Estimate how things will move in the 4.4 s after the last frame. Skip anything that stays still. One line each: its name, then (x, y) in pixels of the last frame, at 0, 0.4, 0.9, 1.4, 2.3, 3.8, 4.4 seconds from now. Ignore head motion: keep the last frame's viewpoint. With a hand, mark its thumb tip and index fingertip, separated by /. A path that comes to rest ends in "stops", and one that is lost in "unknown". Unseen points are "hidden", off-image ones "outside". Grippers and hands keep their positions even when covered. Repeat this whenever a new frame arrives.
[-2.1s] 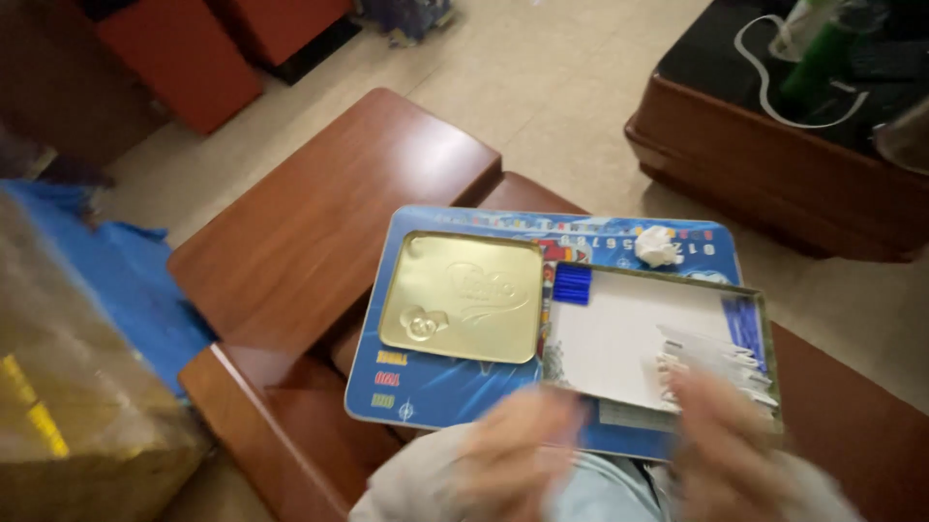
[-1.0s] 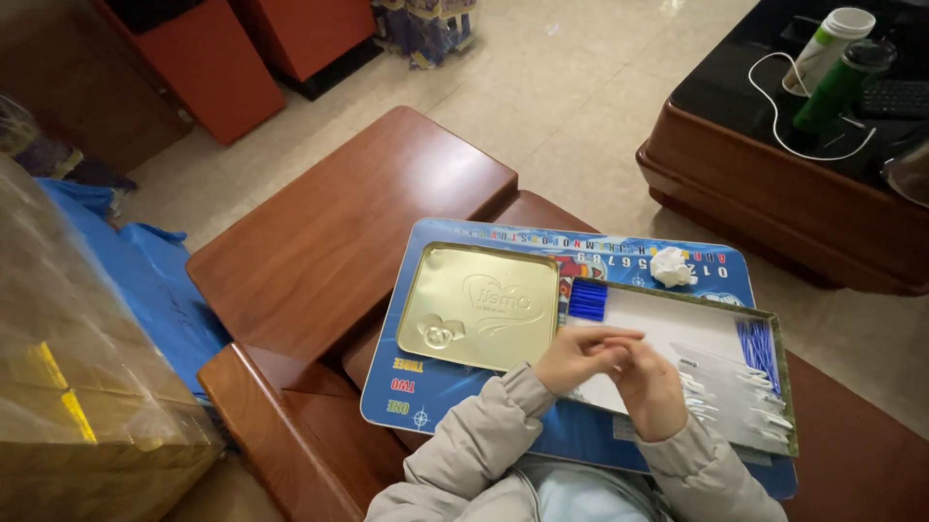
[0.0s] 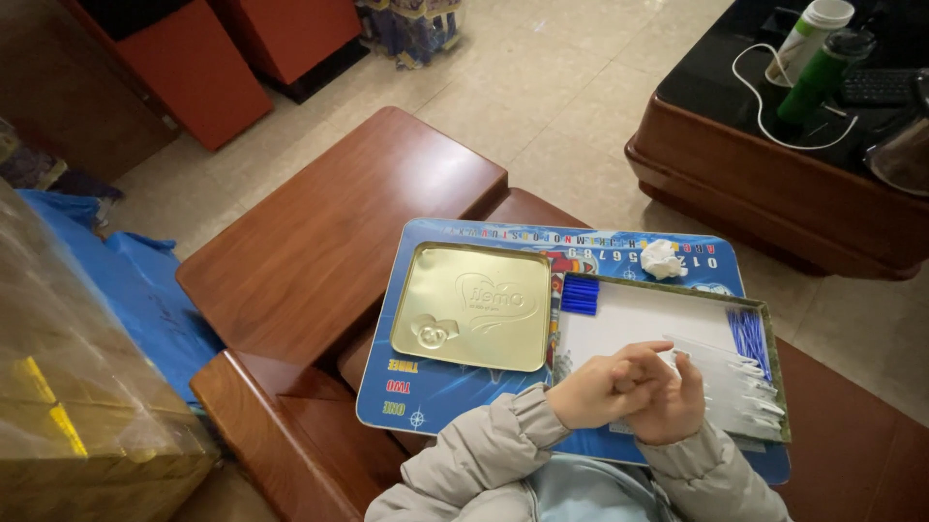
clear pen barrel with white end: hidden hidden hidden hidden (683, 329) (519, 281) (547, 304)
left hand: (653, 389)/(669, 352) (655, 393)/(659, 338) (626, 352)/(622, 365) (595, 320)/(589, 344) (600, 325)/(598, 339) (533, 275)/(531, 271) (560, 308)/(566, 293)
right hand: (677, 358)/(633, 356) (707, 350)/(652, 337) (652, 322)/(643, 313) (682, 355)/(684, 353) (672, 337)/(671, 329) (559, 353)/(559, 333) (559, 341)/(561, 331)

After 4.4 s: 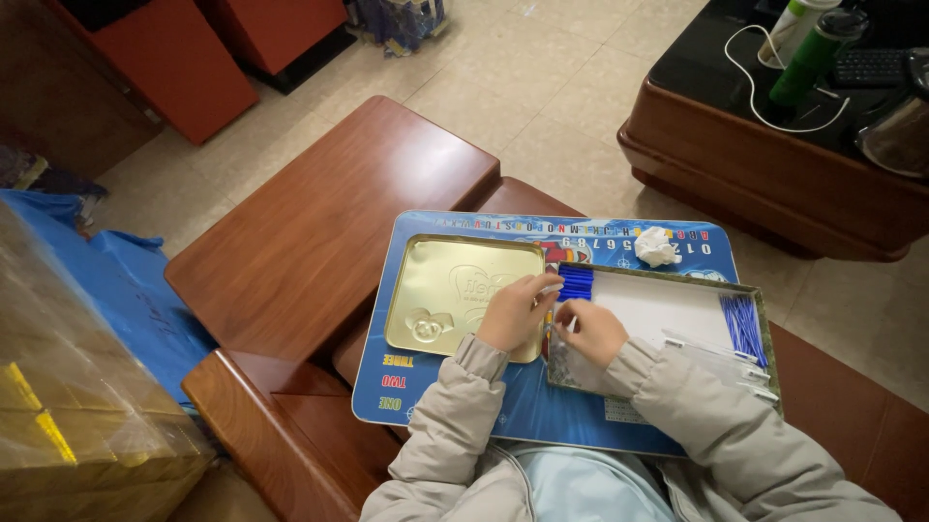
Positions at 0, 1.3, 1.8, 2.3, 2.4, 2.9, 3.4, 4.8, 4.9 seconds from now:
clear pen barrel with white end: (544, 291) (549, 295) (528, 279) (524, 277) (524, 277) (527, 276) (533, 283) (550, 284) (548, 283)
thin blue pen refill: hidden hidden hidden hidden hidden hidden (725, 293) (568, 272) (566, 272)
left hand: (557, 295)/(562, 281) (568, 291)/(570, 280) (544, 272)/(545, 267) (537, 268)/(538, 263) (537, 268)/(539, 263) (541, 270)/(544, 264) (553, 278)/(554, 272) (569, 283)/(559, 256) (567, 281)/(558, 257)
right hand: (556, 328)/(558, 319) (595, 295)/(594, 280) (712, 310)/(729, 313) (723, 315)/(736, 317) (725, 318)/(734, 323) (719, 320)/(731, 329) (721, 296)/(728, 303) (606, 294)/(603, 287) (587, 310)/(589, 301)

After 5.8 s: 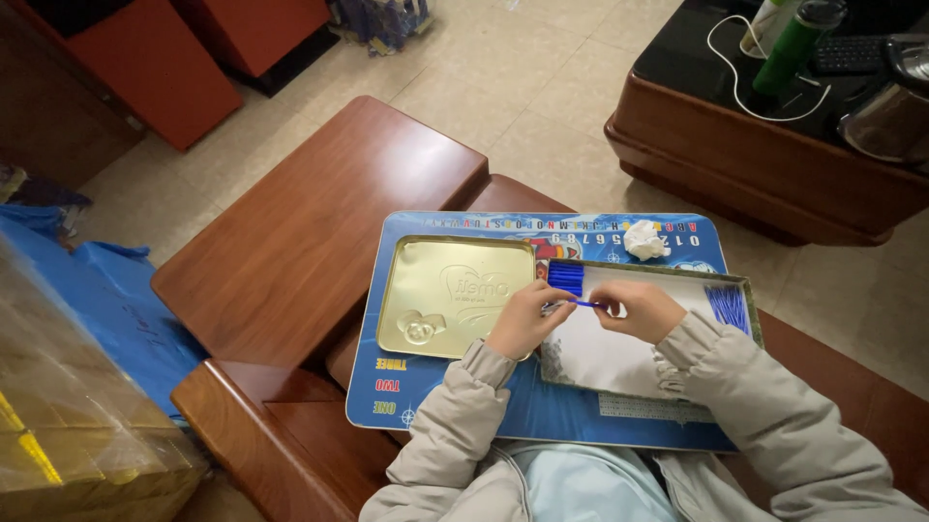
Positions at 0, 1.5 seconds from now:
clear pen barrel with white end: (555, 304) (564, 321)
left hand: (572, 306)/(573, 299) (595, 329)/(597, 317)

